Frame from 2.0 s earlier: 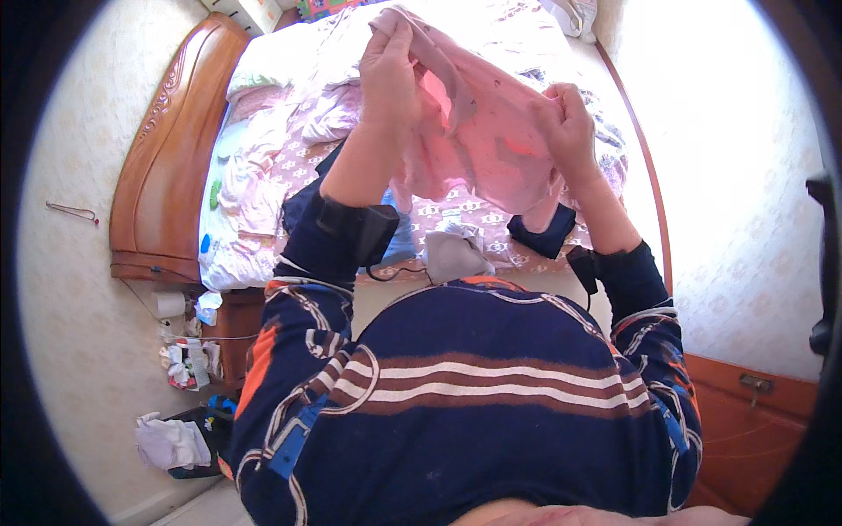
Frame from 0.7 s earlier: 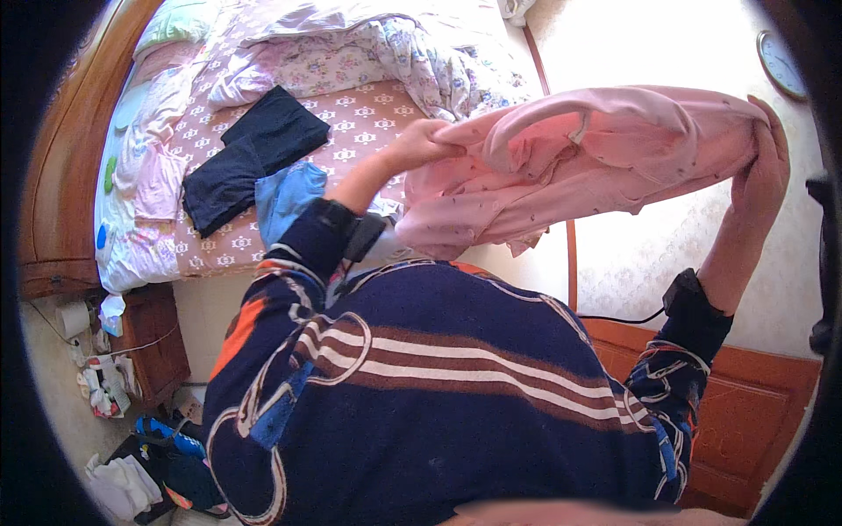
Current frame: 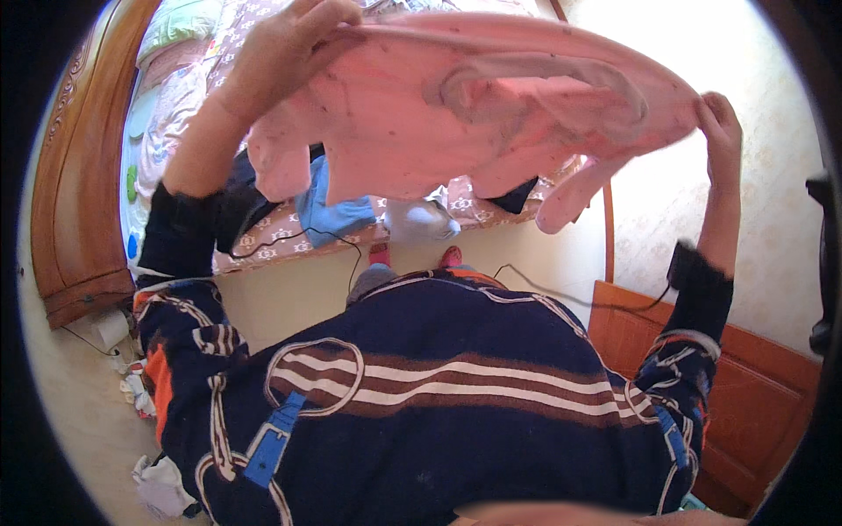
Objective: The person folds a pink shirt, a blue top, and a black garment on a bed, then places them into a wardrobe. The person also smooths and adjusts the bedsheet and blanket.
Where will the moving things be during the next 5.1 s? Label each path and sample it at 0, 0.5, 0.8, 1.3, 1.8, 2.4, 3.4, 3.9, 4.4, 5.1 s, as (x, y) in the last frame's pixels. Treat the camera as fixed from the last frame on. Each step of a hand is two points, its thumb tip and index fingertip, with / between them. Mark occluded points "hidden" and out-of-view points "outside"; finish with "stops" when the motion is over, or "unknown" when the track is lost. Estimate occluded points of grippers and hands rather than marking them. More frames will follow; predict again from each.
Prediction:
pink button-up shirt: (474, 112) (456, 7) (428, 71) (397, 160) (400, 156) (411, 160) (418, 162) (401, 146) (396, 140) (388, 139)
left hand: (345, 36)/(339, 24) outside (295, 111)/(293, 118) (339, 226)/(332, 229) (375, 187)/(369, 179) (420, 86)/(412, 81) (421, 79)/(417, 69) (354, 90)/(350, 78) (332, 65)/(328, 64) (301, 79)/(296, 80)
right hand: (699, 100)/(693, 96) (654, 2)/outside (557, 119)/(558, 118) (482, 221)/(482, 220) (489, 156)/(506, 152) (491, 156)/(494, 156) (518, 163)/(513, 167) (493, 166)/(509, 163) (499, 176)/(511, 170) (497, 178)/(511, 175)

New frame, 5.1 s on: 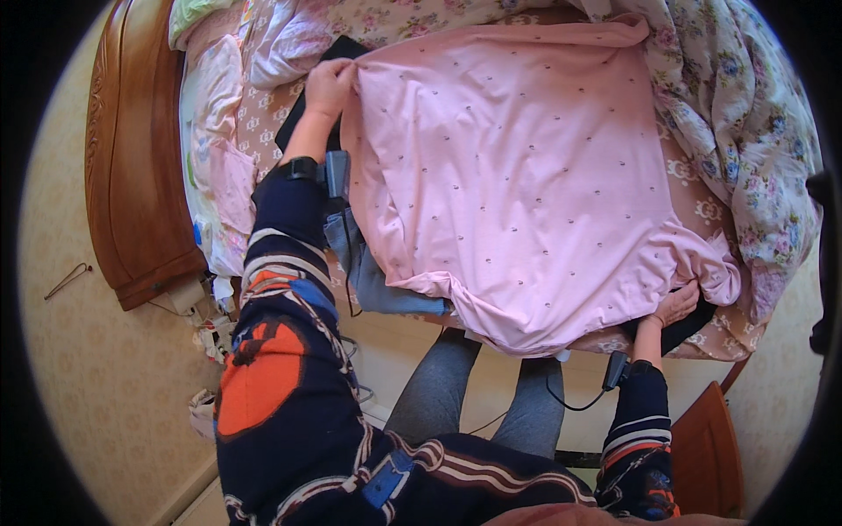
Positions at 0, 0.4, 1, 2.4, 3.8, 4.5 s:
pink button-up shirt: (513, 184) (515, 188) (520, 195) (481, 195) (529, 236) (482, 227)
left hand: (355, 64)/(352, 64) (376, 67)/(365, 48) (522, 336)/(532, 312) (572, 180)/(577, 147) (516, 20)/(521, 29) (400, 210)/(407, 187)
right hand: (675, 274)/(696, 279) (680, 277)/(696, 277) (703, 260)/(700, 267) (588, 261)/(619, 238) (589, 338)/(590, 325) (560, 323)/(561, 308)

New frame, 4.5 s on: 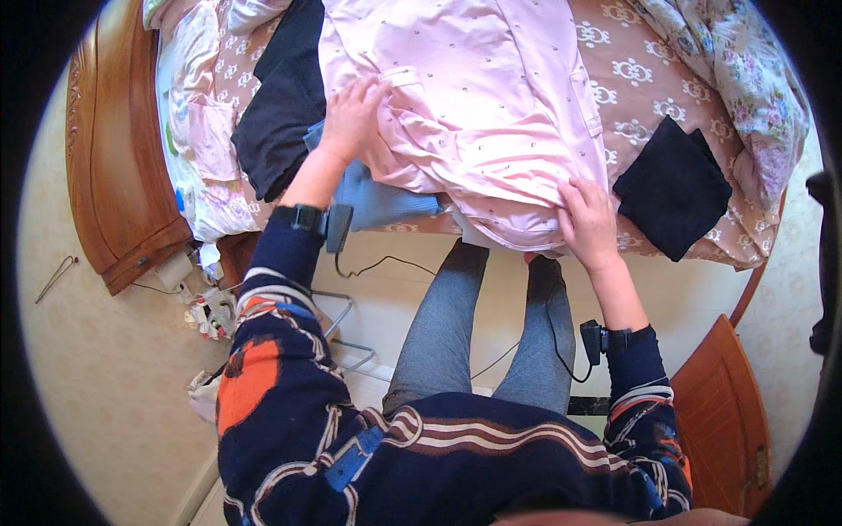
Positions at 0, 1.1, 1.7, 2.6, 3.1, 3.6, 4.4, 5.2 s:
pink button-up shirt: (467, 105) (477, 87) (452, 83) (468, 54) (426, 90) (479, 77) (476, 90) (521, 102)
left hand: (380, 105)/(386, 81) outside (365, 158)/(369, 158) (480, 181)/(442, 153) (416, 171)/(406, 167) (518, 161)/(517, 153) (519, 176)/(517, 165) (473, 180)/(468, 167)
right hand: (566, 208)/(564, 187) (598, 162)/(591, 162) (547, 120)/(552, 105) (375, 55)/(383, 29) outside outside (390, 66)/(400, 36) (639, 28)/(622, 21)

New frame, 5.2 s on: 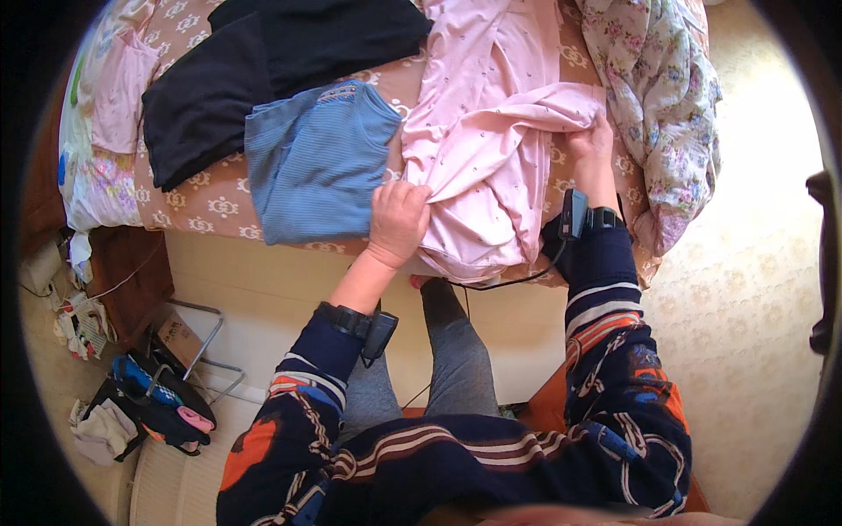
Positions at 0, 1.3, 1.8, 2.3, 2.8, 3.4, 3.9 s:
pink button-up shirt: (484, 138) (497, 131) (484, 143) (478, 145) (506, 137) (503, 226) (536, 139)
left hand: (426, 204)/(429, 191) (424, 220)/(430, 205) (439, 224)/(441, 224) (415, 215)/(411, 210) (419, 216)/(416, 225) (438, 353)/(445, 343) (443, 81)/(473, 82)
right hand: (602, 104)/(588, 93) (627, 6)/(621, 5) (547, 187)/(547, 190) (523, 226)/(526, 227) (575, 230)/(569, 224) (577, 320)/(565, 308) (633, 133)/(618, 126)

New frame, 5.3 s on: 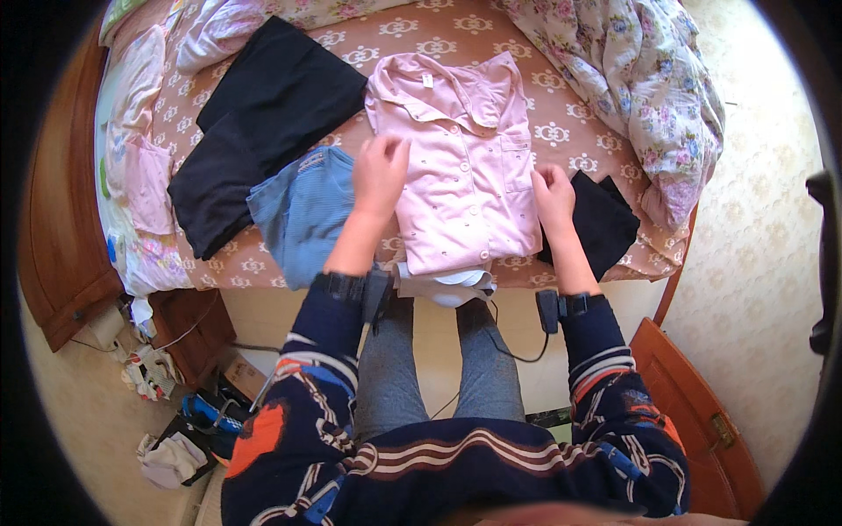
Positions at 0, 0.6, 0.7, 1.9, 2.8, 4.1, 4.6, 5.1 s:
left hand: (409, 146)/(400, 146) (472, 29)/(472, 38) (472, 23)/(473, 34) (466, 103)/(464, 100) (474, 116)/(470, 106) (391, 61)/(397, 63) (383, 74)/(381, 67) (391, 98)/(381, 103)
right hand: (533, 174)/(538, 175) (521, 84)/(546, 61) (515, 79)/(532, 58) (482, 55)/(476, 61) (477, 88)/(479, 89) (414, 52)/(410, 32) (420, 22)/(416, 8) (489, 48)/(495, 44)

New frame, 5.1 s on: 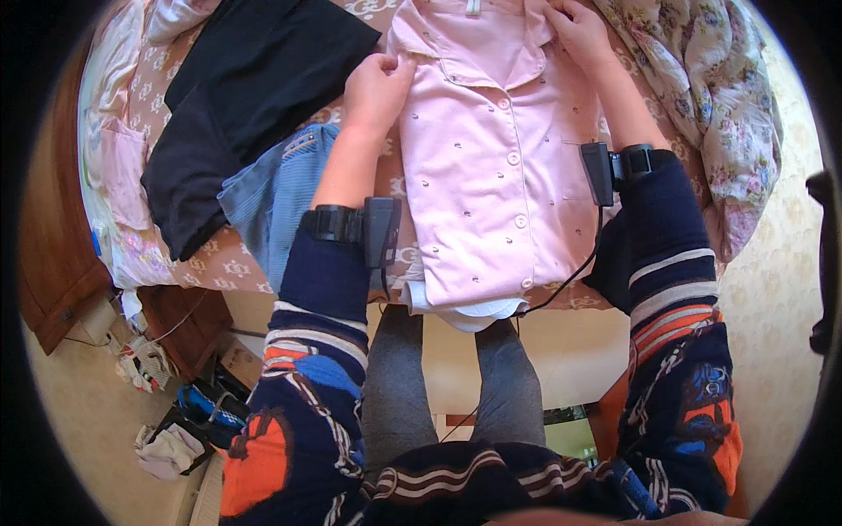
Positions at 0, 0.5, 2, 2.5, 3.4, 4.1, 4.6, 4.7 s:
pink button-up shirt: (497, 145) (497, 153) (496, 139) (553, 2) (499, 122) (499, 136) stops
left hand: (409, 61)/(397, 67) (392, 59)/(398, 61) (459, 148)/(463, 149) (412, 4)/outside (390, 109)/(388, 108) (410, 132)/(402, 130) (410, 128)/(412, 126) (421, 134)/(416, 130)
right hand: (544, 10)/(549, 7) (590, 64)/(594, 68) (555, 160)/(545, 152) (663, 58)/(647, 33) (588, 101)/(593, 97) (588, 156)/(583, 147) (597, 108)/(606, 97) (558, 77)/(570, 54)

